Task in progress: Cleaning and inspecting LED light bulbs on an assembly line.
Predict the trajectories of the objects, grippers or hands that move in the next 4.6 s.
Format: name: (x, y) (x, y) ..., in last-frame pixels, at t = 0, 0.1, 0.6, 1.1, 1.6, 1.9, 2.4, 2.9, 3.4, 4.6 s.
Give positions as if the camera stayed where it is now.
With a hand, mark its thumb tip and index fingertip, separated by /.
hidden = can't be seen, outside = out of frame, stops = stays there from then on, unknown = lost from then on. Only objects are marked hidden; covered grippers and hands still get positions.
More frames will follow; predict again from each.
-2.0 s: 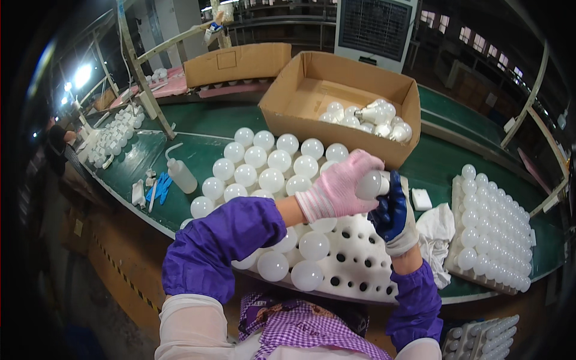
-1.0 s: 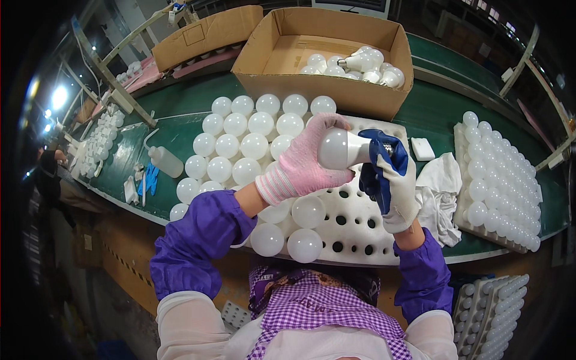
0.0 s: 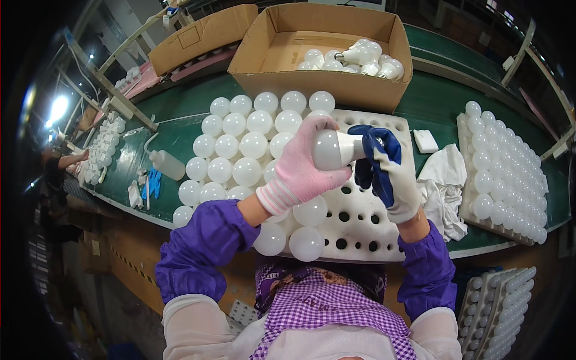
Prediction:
white LED bulb: (340, 148) (346, 147) (329, 150) (313, 165) (313, 163) (308, 164) (282, 152) (269, 154) (268, 167) (292, 166)
left hand: (346, 168)/(334, 127) (349, 168)/(340, 126) (339, 176)/(332, 133) (309, 133)/(322, 136) (313, 172)/(317, 130) (307, 164)/(314, 129) (312, 163)/(292, 110) (291, 166)/(273, 115) (292, 155)/(298, 138) (291, 161)/(300, 131)
right hand: (367, 141)/(356, 137) (365, 153)/(363, 137) (349, 153)/(352, 134) (335, 163)/(342, 149) (340, 159)/(345, 144) (333, 164)/(342, 149) (334, 163)/(331, 149) (324, 166)/(318, 155) (312, 174)/(321, 147) (317, 172)/(328, 149)

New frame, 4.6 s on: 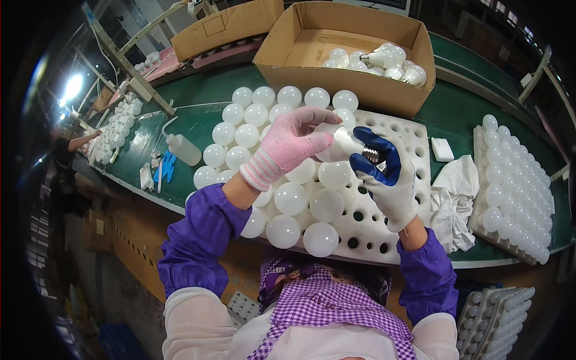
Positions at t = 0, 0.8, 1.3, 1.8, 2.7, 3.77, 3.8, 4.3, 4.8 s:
white LED bulb: (340, 146) (340, 138) (335, 142) (388, 53) (366, 61) (366, 61) (366, 61) (366, 61) hidden
white LED bulb: hidden hidden hidden (343, 132) (333, 140) (332, 143) (331, 143) (330, 80) hidden
white LED bulb: (343, 119) (343, 119) (343, 119) (343, 119) (343, 119) (343, 119) (343, 119) (343, 119) (324, 139)
left hand: (328, 145)/(337, 119) (323, 114)/(336, 124) (349, 146)/(345, 128) (360, 140)/(345, 115) (336, 162)/(335, 124) (332, 120)/(338, 123) (331, 116)/(336, 122) (331, 126)/(315, 97) (291, 187)/(296, 156)
right hand: (354, 159)/(365, 138) (359, 153)/(368, 129) (364, 142)/(359, 127) (390, 70)/(392, 57) (358, 150)/(357, 127) (355, 165)/(357, 133) (356, 169)/(355, 136) (359, 95)/(355, 73) (328, 152)/(332, 131)

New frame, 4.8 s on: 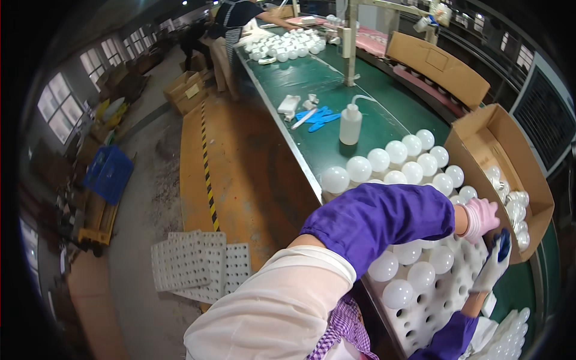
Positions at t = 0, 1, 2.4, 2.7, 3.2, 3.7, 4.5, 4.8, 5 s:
white LED bulb: (502, 230) (473, 245) (523, 224) (515, 221) (543, 214) stops
white LED bulb: (468, 246) (468, 246) (468, 246) (468, 246) (469, 244) (494, 230) (500, 226) stops
left hand: (472, 239)/(486, 225) (470, 256)/(481, 239) (514, 234)/(518, 216) (511, 204)/(501, 227) (479, 256)/(483, 240) (500, 242)/(512, 224) (510, 242)/(517, 219) (519, 214)/(515, 220) (509, 219)/(514, 215)
right hand: (500, 240)/(505, 231) (487, 268)/(502, 253) (519, 240)/(525, 228) (513, 232)/(518, 222) (520, 220)/(525, 213) (518, 243)/(514, 236) (513, 244)/(517, 235) (511, 243)/(516, 238) (510, 239)/(514, 235)

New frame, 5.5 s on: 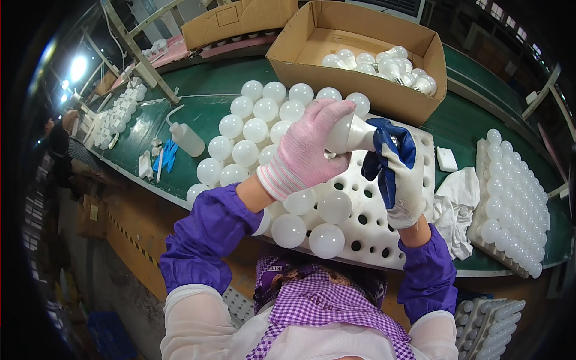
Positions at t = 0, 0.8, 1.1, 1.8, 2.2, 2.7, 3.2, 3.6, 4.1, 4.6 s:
white LED bulb: (350, 134) (355, 126) (355, 125) (221, 207) (171, 261) (182, 208) (306, 64) (306, 64) hidden hidden
white LED bulb: (334, 207) (334, 207) (334, 207) (334, 207) (334, 207) (334, 207) (341, 209) (351, 157) (339, 149) (342, 155)
left hand: (341, 150)/(351, 106) (361, 155)/(354, 107) (355, 119)/(359, 109) (255, 214)/(252, 162) (195, 255)/(169, 240) (190, 179)/(214, 195) (325, 219)/(327, 192) (337, 175)/(340, 141) (325, 179)/(320, 137) (293, 123)/(319, 144)
right hand: (376, 143)/(376, 127) (386, 133)/(379, 119) (378, 128)/(377, 120) (300, 180)/(291, 179) (235, 229)/(231, 214) (242, 191)/(241, 163) (345, 91)/(350, 78) (376, 142)/(364, 147) (349, 153)/(340, 148) (345, 165)/(341, 154)

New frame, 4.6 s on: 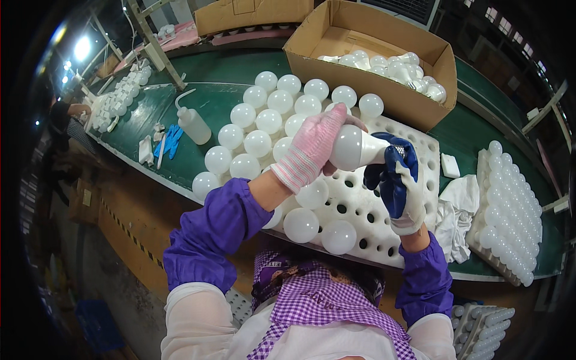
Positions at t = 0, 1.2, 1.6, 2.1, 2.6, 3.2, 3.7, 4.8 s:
white LED bulb: (357, 148) (359, 146) (353, 147) (355, 141) (359, 140) (417, 61) hidden hidden
white LED bulb: (371, 105) (371, 105) (371, 105) (371, 105) (371, 105) (380, 100) (385, 106) (366, 138)
left hand: (341, 105)/(360, 130) (377, 170)/(376, 137) (374, 161)/(375, 135) (377, 171)/(375, 125) (378, 164)/(382, 118) (402, 100)/(398, 84) (418, 116)/(423, 83) (388, 112)/(388, 108)
right hand: (387, 153)/(381, 142) (389, 164)/(400, 139) (389, 168)/(395, 146) (398, 158)/(404, 134) (406, 141)/(398, 129) (440, 75)/(444, 65) (439, 110)/(423, 117) (392, 156)/(408, 134)

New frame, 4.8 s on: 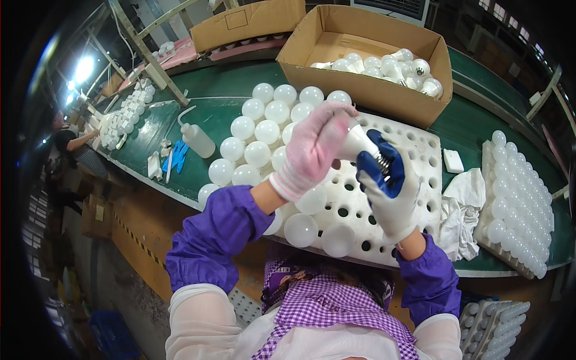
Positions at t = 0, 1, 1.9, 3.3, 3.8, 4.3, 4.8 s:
white LED bulb: (356, 144) (359, 140) (354, 139) (333, 158) (329, 157) (362, 134) (369, 143)
left hand: (346, 122)/(353, 116) (344, 152)/(363, 111) (341, 161)/(356, 109) (336, 191)/(340, 140) (330, 133)/(337, 137) (303, 103)/(302, 92) (374, 171)/(373, 117)
right hand: (358, 162)/(375, 139) (369, 154)/(380, 136) (376, 155)/(374, 137) (352, 181)/(365, 155) (352, 171)/(357, 145) (380, 157)/(392, 129) (393, 158)/(395, 137)

